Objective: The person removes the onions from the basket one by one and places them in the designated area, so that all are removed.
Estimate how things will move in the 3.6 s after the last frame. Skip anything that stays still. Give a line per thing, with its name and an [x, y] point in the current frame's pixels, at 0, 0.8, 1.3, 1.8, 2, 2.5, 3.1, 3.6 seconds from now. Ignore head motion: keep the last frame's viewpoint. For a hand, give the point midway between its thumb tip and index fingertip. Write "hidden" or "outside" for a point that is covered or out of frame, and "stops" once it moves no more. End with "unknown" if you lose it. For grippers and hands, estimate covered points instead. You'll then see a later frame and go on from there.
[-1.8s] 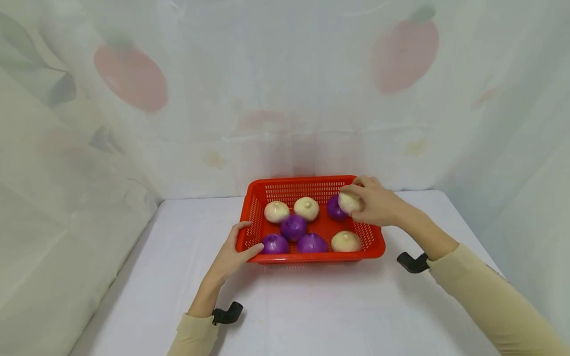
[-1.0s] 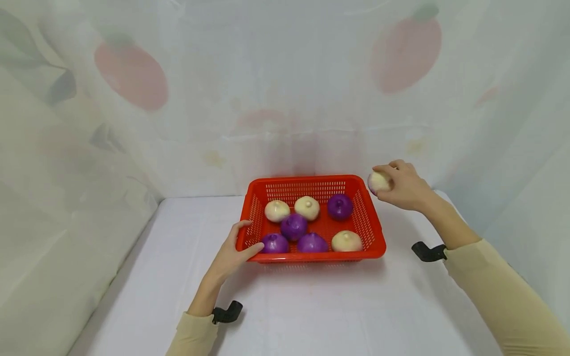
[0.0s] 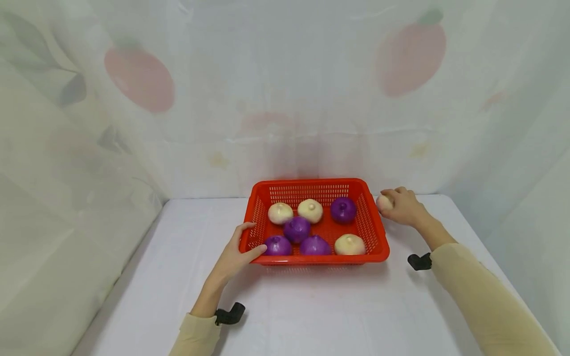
right hand: [376, 202] [377, 205] [382, 200] [379, 189] [371, 189] [356, 192] [335, 203] [322, 212]

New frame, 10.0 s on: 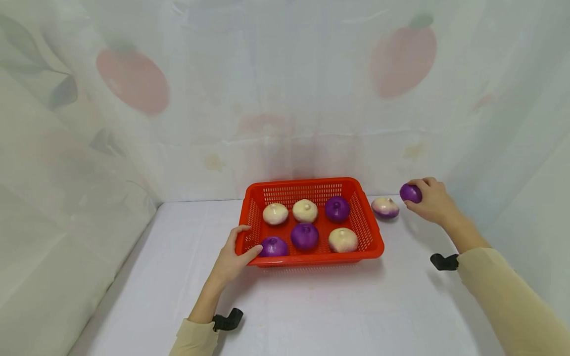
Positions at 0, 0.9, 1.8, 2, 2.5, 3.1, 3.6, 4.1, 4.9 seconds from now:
purple onion: [411, 194] [409, 207] stops
right hand: [403, 194] [399, 207] [399, 184] [395, 182] [375, 185] [350, 194] [327, 203] [309, 213] [295, 228]

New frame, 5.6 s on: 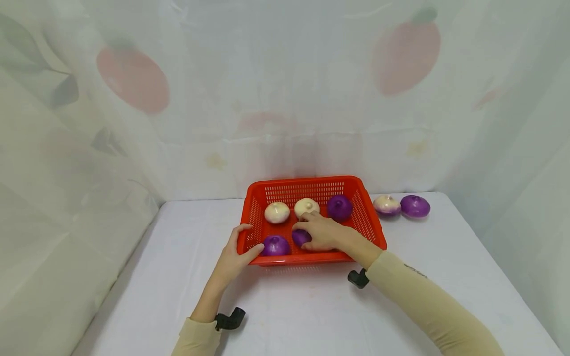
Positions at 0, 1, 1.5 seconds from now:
purple onion: [305, 236] [311, 227] [320, 216]
right hand: [291, 240] [299, 229] [309, 219]

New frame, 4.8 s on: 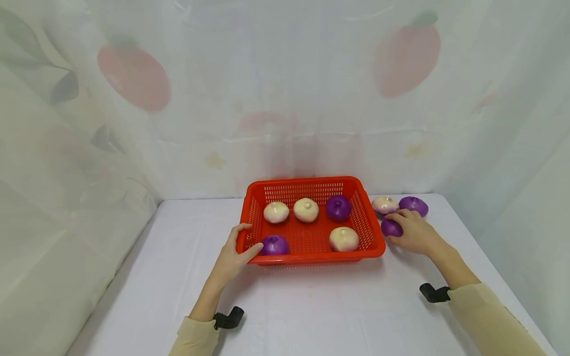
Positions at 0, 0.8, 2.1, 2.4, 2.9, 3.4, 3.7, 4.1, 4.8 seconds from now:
white onion: [344, 239] [344, 239] [344, 239] [344, 239] [344, 239] [343, 237] [339, 236] [338, 230] [349, 213]
right hand: [382, 229] [384, 225] [350, 222] [338, 229] [331, 240] [329, 240] [325, 239] [324, 233] [339, 217]

